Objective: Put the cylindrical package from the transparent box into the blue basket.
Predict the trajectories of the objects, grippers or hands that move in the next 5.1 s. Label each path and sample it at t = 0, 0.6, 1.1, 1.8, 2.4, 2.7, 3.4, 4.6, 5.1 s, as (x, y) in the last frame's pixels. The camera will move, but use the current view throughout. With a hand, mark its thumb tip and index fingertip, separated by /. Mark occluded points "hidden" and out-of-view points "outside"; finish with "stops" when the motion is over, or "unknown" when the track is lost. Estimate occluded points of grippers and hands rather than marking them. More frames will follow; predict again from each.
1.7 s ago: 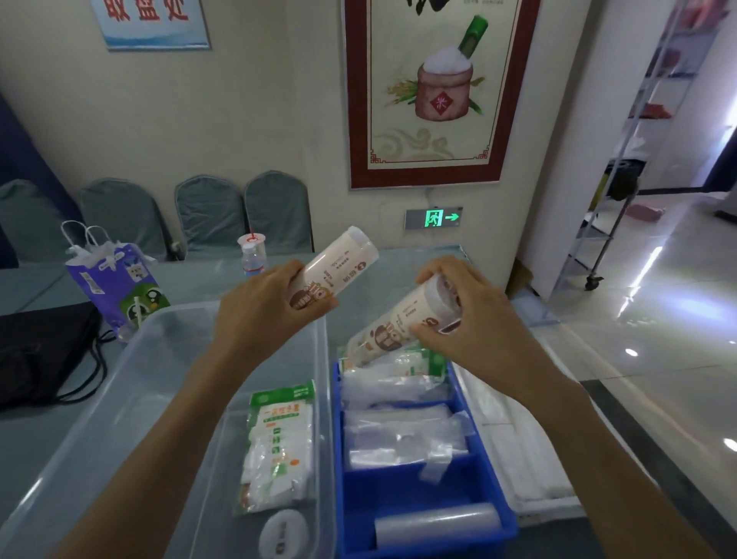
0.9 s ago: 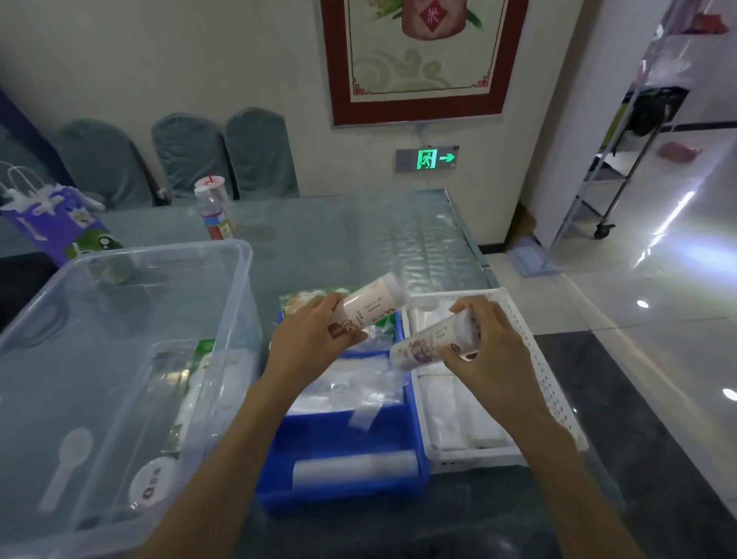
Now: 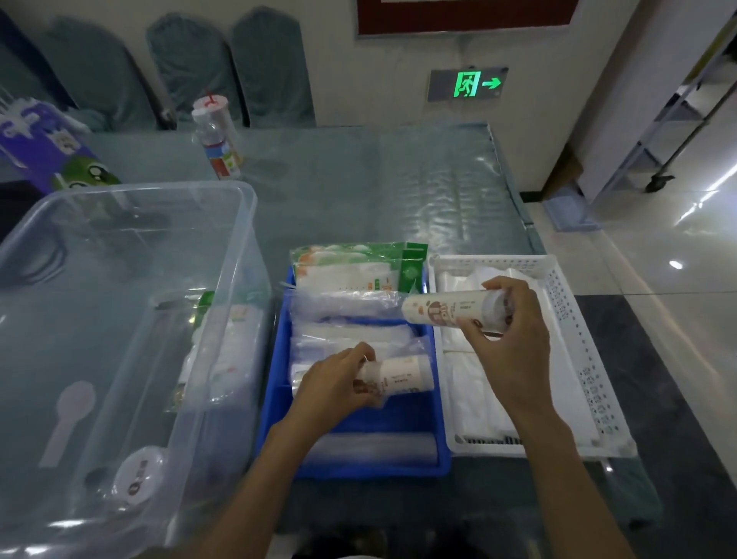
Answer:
white cylindrical package with brown print: (378, 378) (368, 415) (374, 414) stops
white cylindrical package with brown print: (454, 309) (457, 325) (458, 333) (440, 366) (451, 373) (449, 372) (419, 396) (363, 455) (359, 456)
plain white plastic bag roll: (371, 448) (371, 448) (371, 448) (371, 448) (372, 440) (381, 437) (301, 424) (284, 430) (294, 431)
left hand: (384, 402)/(373, 365) (387, 429)/(377, 395) (383, 422)/(374, 394) (326, 444)/(303, 426) (333, 435)/(309, 438) (344, 425)/(331, 414) (310, 404)/(275, 383) (302, 405)/(269, 386) (307, 407)/(274, 381)
right hand: (458, 321)/(487, 289) (463, 334)/(486, 298) (461, 341)/(480, 301) (445, 372)/(460, 325) (453, 376)/(467, 332) (454, 376)/(466, 328) (423, 396)/(437, 344) (389, 459)/(392, 422) (397, 453)/(393, 437)

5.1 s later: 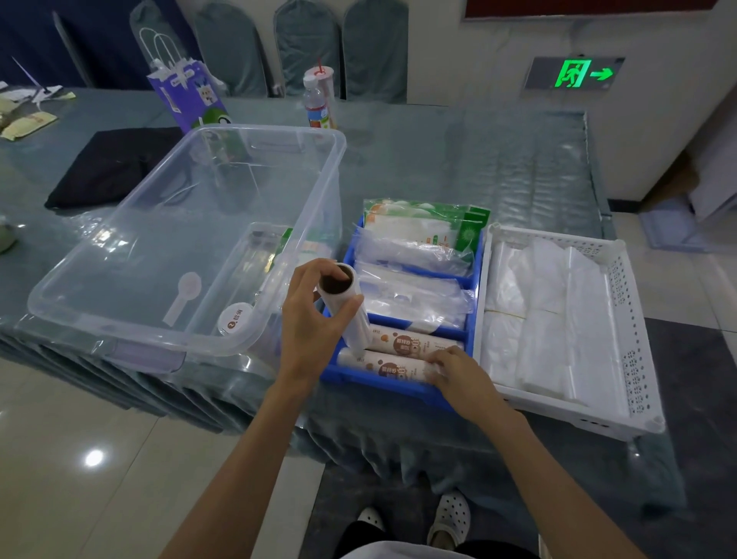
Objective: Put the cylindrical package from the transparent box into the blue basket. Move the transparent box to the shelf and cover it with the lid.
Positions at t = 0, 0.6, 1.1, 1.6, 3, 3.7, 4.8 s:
plain white plastic bag roll: (348, 309) (375, 314) (394, 328) (399, 343) (402, 355) stops
left hand: (360, 295)/(339, 271) (379, 298)/(353, 270) (368, 313)/(351, 287) (364, 344)/(356, 318) (277, 267)/(281, 242) (62, 266)/(65, 244) (117, 226)/(121, 214)
right hand: (424, 373)/(423, 363) (414, 363)/(419, 332) (422, 362)/(426, 327) (429, 368)/(436, 336) (369, 258)/(369, 234) (191, 247)/(202, 226) (289, 237)/(309, 216)

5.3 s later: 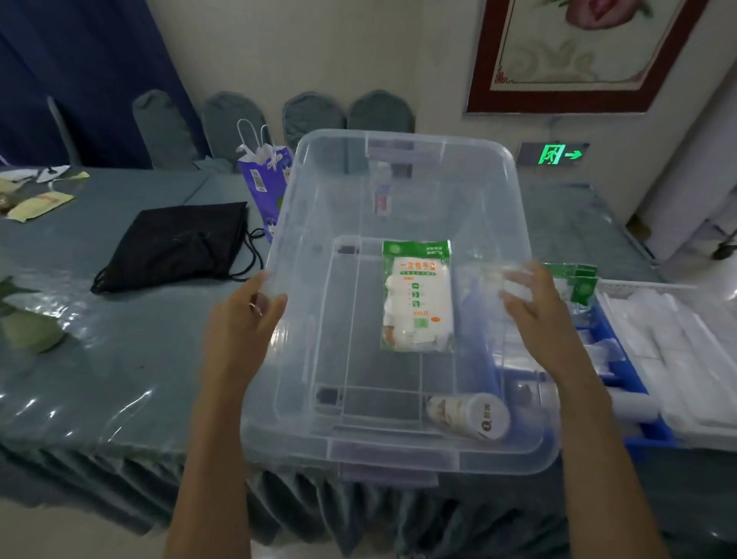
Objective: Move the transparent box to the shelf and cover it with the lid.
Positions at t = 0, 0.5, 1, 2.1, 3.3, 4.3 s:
transparent plastic storage box: (400, 311) (489, 363) outside outside outside outside
left hand: (280, 294)/(272, 278) (353, 299)/(351, 278) outside/(712, 332) outside outside outside
right hand: (507, 291)/(517, 263) (680, 379)/(707, 335) outside unknown

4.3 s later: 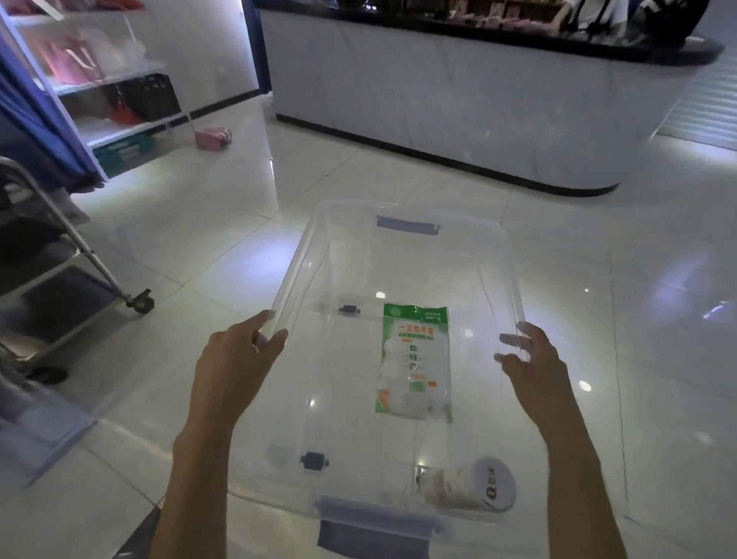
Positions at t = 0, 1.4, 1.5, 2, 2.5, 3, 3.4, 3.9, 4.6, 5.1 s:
transparent plastic storage box: (394, 375) (306, 110) (309, 106) (310, 78) (287, 66) (259, 51) (230, 40) (191, 35) (164, 27) (151, 36)
left hand: (282, 323)/(272, 303) (259, 90)/(254, 90) (264, 88)/(259, 88) (275, 68)/(274, 71) (258, 55)/(252, 57) (229, 41)/(224, 43) (203, 33)/(196, 34) (165, 28)/(158, 31) (139, 23)/(141, 24) (139, 37)/(137, 40)
right hand: (505, 350)/(510, 319) (348, 105)/(352, 96) (349, 103)/(353, 94) (343, 74)/(344, 68) (316, 61)/(314, 57) (283, 46)/(282, 41) (249, 33)/(246, 28) (207, 28)/(203, 23) (174, 23)/(169, 19) (155, 30)/(148, 28)

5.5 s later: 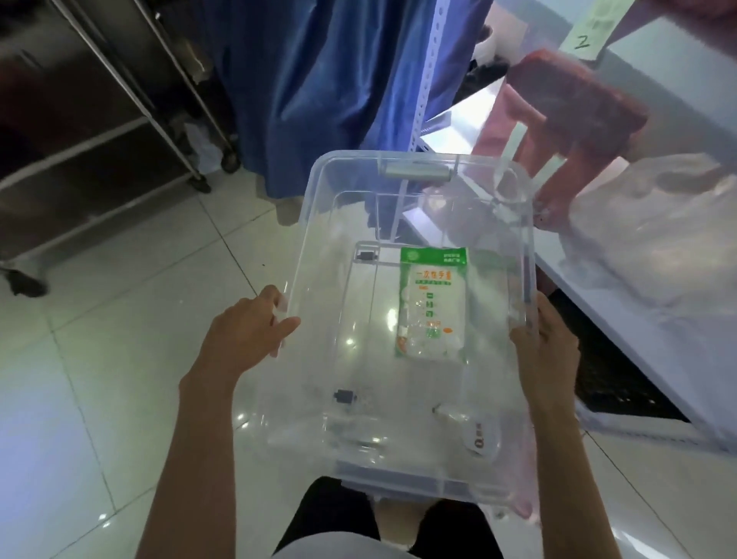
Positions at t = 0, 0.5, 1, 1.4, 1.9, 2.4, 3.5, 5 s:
transparent plastic storage box: (403, 328) (401, 297) (398, 291) (389, 300) (378, 300) (369, 296) (375, 295) (375, 291)
left hand: (296, 313)/(281, 311) (315, 310)/(301, 310) (348, 320)/(338, 319) (352, 327)/(345, 329) (350, 323)/(340, 325) (342, 315)/(336, 323) (349, 305)/(342, 311) (464, 259)/(468, 245)
right hand: (516, 329)/(517, 298) (483, 276)/(476, 257) (456, 268)/(451, 255) (431, 273)/(428, 269) (416, 277)/(416, 265) (408, 276)/(406, 261) (407, 273)/(404, 257) (471, 274)/(475, 265)

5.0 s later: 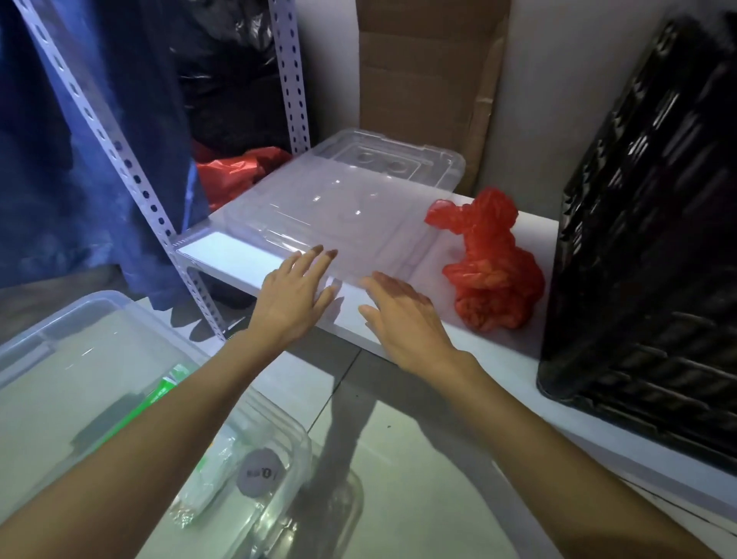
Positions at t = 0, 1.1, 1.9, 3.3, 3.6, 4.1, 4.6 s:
transparent plastic box lid: (343, 207) (334, 279) (333, 280) (36, 448) outside (97, 480) (117, 465)
left hand: (335, 282)/(331, 250) (367, 366)/(377, 358) (205, 309)/(200, 293) outside outside outside outside
right hand: (365, 306)/(366, 283) (402, 325)/(389, 306) (434, 343)/(423, 295) (216, 388)/(158, 358) (170, 423)/(108, 403) (221, 428)/(170, 416) (245, 415)/(206, 390)

